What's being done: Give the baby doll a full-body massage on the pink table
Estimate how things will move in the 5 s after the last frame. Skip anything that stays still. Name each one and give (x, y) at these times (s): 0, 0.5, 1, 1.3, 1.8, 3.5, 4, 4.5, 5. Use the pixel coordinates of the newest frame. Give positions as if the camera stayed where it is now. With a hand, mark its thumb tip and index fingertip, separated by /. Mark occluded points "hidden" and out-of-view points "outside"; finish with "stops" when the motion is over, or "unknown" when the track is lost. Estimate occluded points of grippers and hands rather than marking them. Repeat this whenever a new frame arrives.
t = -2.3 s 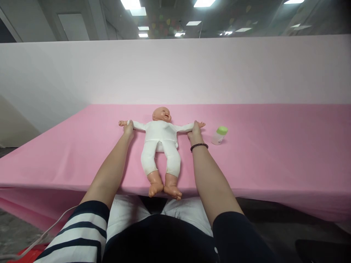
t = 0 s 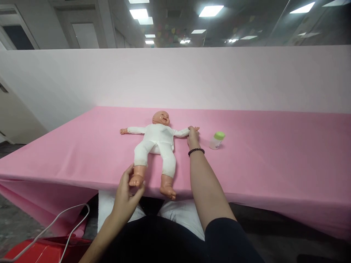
left hand: (141, 181)/(134, 165) (137, 141)/(133, 135) (148, 139)/(146, 134) (136, 144)/(131, 139) (132, 181)/(125, 173) (130, 175)/(124, 169) (144, 139)/(141, 134) (137, 149)/(132, 143) (133, 158)/(127, 151)

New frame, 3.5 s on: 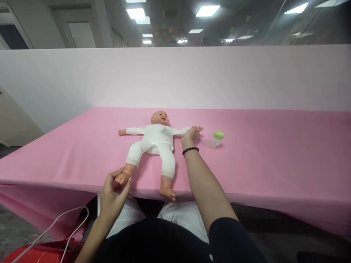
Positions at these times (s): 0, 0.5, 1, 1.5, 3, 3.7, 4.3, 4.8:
left hand: (130, 178)/(123, 172) (143, 140)/(140, 135) (136, 150)/(131, 144) (132, 160)/(126, 153) (129, 173)/(122, 167) (146, 136)/(143, 132) (132, 181)/(126, 175) (138, 150)/(133, 145)

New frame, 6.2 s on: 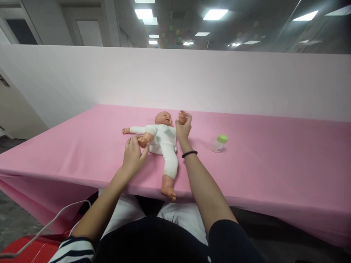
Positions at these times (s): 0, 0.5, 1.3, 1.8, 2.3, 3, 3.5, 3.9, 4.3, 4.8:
left hand: (146, 145)/(142, 141) (147, 142)/(143, 140) (136, 185)/(133, 178) (134, 135)/(129, 127) (134, 133)/(129, 128) (157, 133)/(160, 129) (139, 119)/(138, 119) unknown
right hand: (178, 121)/(183, 114) (173, 124)/(174, 116) (194, 134)/(202, 133) (171, 140)/(188, 130) (165, 187)/(176, 172) (166, 142)/(169, 136) (175, 173)/(187, 164) (172, 185)/(177, 179) (164, 149)/(167, 141) (170, 171)/(174, 165)

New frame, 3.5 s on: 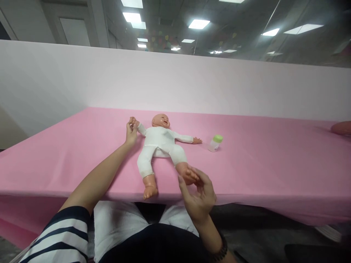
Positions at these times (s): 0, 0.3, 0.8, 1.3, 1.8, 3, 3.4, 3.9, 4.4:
right hand: (180, 177)/(193, 167) (177, 189)/(183, 182) (167, 152)/(170, 144) (175, 175)/(179, 168) (174, 174)/(180, 165) (175, 188)/(180, 183) (164, 155)/(167, 144) (172, 161)/(176, 152) (175, 183)/(176, 177)

